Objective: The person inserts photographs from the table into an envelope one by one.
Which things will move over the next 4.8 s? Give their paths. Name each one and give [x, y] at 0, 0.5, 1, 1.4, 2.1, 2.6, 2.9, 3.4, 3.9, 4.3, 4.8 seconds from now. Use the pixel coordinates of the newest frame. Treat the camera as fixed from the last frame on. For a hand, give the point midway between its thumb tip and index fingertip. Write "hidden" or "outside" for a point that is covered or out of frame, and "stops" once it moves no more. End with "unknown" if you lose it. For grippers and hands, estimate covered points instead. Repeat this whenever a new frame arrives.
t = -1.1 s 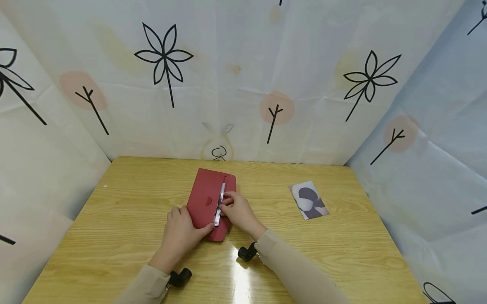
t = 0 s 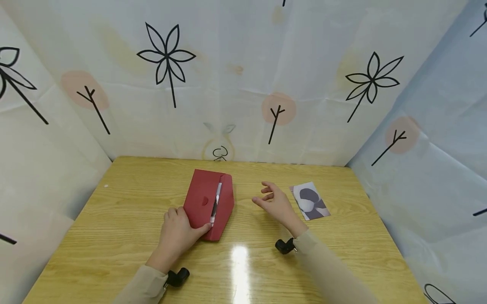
gray and white photograph: [310, 201] [310, 201] [308, 200] [306, 200] [305, 201] [290, 206] [288, 207] [286, 206] [277, 196] [266, 193] [256, 194]
right hand: [256, 191] [292, 188] [308, 189] [309, 192] [308, 194] [309, 192] [299, 196] [298, 191] [290, 182] [282, 181] [272, 182]

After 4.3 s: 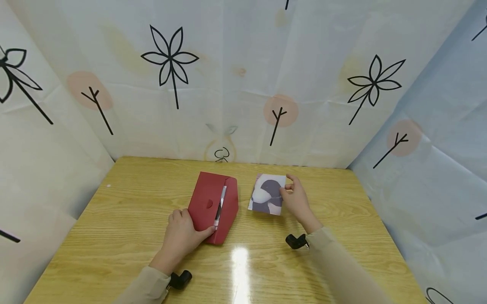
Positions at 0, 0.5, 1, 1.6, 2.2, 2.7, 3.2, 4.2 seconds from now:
gray and white photograph: [267, 194] [257, 195] [246, 198] [240, 200] [235, 205] [231, 208] [225, 209] [212, 207]
right hand: [283, 182] [274, 183] [262, 185] [255, 186] [244, 190] [239, 198] [228, 202] [255, 191]

